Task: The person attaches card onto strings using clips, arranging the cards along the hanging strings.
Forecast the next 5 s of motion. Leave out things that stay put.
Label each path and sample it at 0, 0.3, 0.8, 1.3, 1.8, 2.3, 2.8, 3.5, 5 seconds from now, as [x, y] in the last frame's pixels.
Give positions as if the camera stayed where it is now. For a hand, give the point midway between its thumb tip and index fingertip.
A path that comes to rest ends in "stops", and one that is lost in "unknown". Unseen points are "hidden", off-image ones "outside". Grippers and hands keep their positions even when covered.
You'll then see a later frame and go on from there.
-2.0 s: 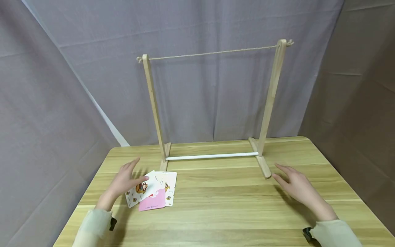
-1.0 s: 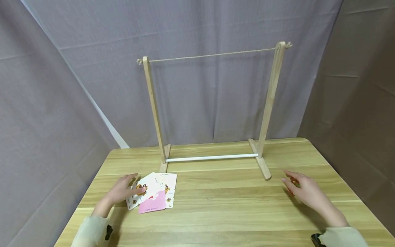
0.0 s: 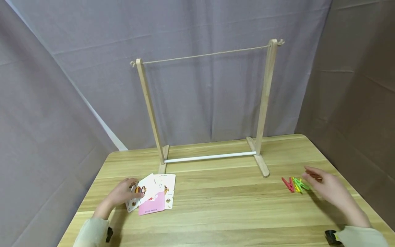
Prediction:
white monkey picture card: [143, 191] [143, 191] [143, 191] [143, 191] [142, 191] [142, 191] [142, 189] [142, 188] [140, 176]
right hand: [308, 170] [311, 174] [310, 181] [308, 182] [305, 184] [306, 185] [306, 184] [307, 184] [309, 179]

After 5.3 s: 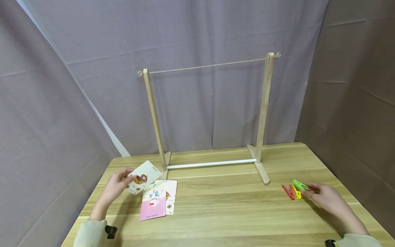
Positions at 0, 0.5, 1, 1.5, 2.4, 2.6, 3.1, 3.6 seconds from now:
white monkey picture card: [143, 178] [143, 172] [143, 167] [143, 166] [144, 157] [145, 152] [144, 139] [141, 129]
left hand: [144, 173] [143, 170] [142, 167] [142, 166] [143, 158] [144, 153] [143, 140] [139, 132]

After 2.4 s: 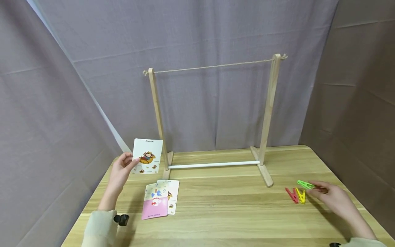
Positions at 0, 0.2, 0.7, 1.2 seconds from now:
white monkey picture card: [147, 156] [148, 152] [148, 139] [145, 128]
left hand: [146, 157] [147, 152] [146, 140] [143, 131]

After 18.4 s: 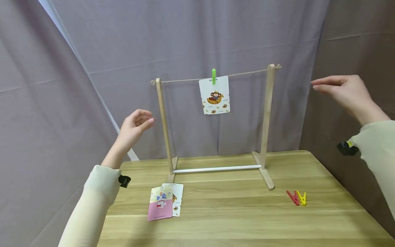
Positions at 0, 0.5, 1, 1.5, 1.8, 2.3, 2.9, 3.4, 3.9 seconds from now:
left hand: [161, 118] [145, 139] [142, 156] [148, 169] [151, 176] [156, 186] [156, 193] [156, 195] [159, 194]
right hand: [317, 85] [344, 105] [336, 138] [329, 158] [325, 165] [317, 176] [312, 186] [309, 189] [307, 191]

